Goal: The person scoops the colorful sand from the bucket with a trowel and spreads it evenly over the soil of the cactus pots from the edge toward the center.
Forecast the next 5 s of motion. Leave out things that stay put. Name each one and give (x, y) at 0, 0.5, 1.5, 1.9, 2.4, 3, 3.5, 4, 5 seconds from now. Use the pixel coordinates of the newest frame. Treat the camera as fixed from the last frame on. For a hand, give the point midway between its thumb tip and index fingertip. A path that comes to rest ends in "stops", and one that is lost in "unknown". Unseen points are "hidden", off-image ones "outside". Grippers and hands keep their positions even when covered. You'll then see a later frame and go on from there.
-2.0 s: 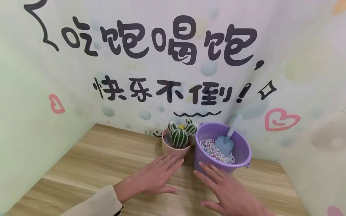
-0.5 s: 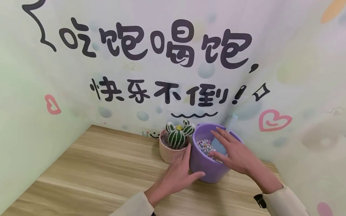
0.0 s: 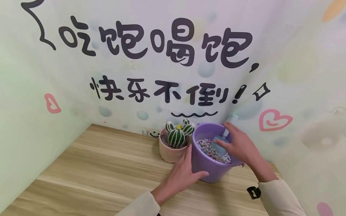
light blue trowel: (224, 137) (224, 137) (224, 137) (220, 137) (220, 138) (221, 140) (222, 140) (221, 142) (219, 144)
right hand: (218, 132) (227, 121) (234, 118) (230, 119) (229, 120) (232, 122) (234, 123) (228, 125) (224, 128)

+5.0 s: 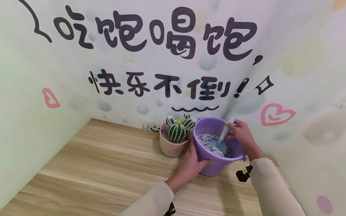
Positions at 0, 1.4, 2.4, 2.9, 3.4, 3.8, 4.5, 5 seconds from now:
light blue trowel: (221, 140) (220, 140) (222, 132) (227, 129) (232, 130) (232, 132) (232, 136) (232, 138)
right hand: (225, 122) (226, 123) (233, 117) (242, 117) (249, 119) (251, 121) (253, 126) (255, 129)

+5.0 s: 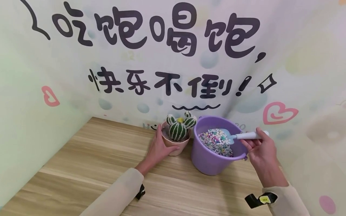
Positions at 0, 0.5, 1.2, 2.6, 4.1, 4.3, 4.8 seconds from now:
light blue trowel: (234, 137) (232, 139) (229, 144) (222, 153) (210, 160) stops
cactus in pink pot: (176, 136) (176, 136) (175, 139) (174, 146) (172, 149) stops
left hand: (170, 134) (171, 134) (169, 137) (168, 145) (167, 148) stops
right hand: (257, 128) (255, 130) (253, 135) (246, 144) (235, 155) (234, 155) (232, 155)

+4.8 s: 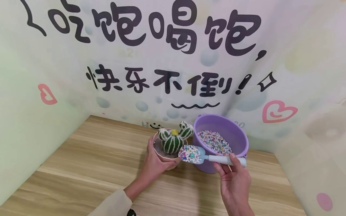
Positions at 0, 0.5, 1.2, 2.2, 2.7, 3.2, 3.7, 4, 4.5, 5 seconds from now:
light blue trowel: (207, 157) (207, 158) (204, 157) (203, 156) (203, 156) (202, 154) (202, 154) stops
right hand: (231, 153) (231, 153) (226, 151) (224, 150) (224, 149) (223, 147) (221, 144) stops

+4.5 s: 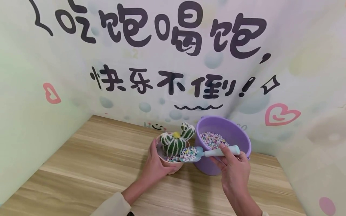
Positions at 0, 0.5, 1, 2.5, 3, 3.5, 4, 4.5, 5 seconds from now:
light blue trowel: (204, 154) (205, 153) (206, 153) (206, 152) (203, 153) (202, 153) (202, 152) (202, 149) (220, 137)
right hand: (224, 145) (225, 144) (226, 144) (226, 144) (222, 144) (222, 142) (221, 137) (223, 134) (244, 125)

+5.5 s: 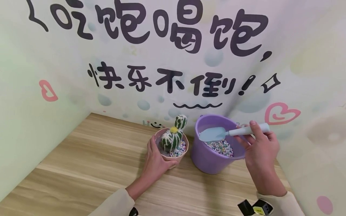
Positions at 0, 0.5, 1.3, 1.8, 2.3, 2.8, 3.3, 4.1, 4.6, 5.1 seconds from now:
light blue trowel: (228, 133) (235, 132) (231, 131) (228, 130) (224, 130) (223, 130) (219, 132) (217, 135) stops
right hand: (253, 122) (259, 120) (248, 119) (242, 119) (236, 118) (233, 118) (228, 120) stops

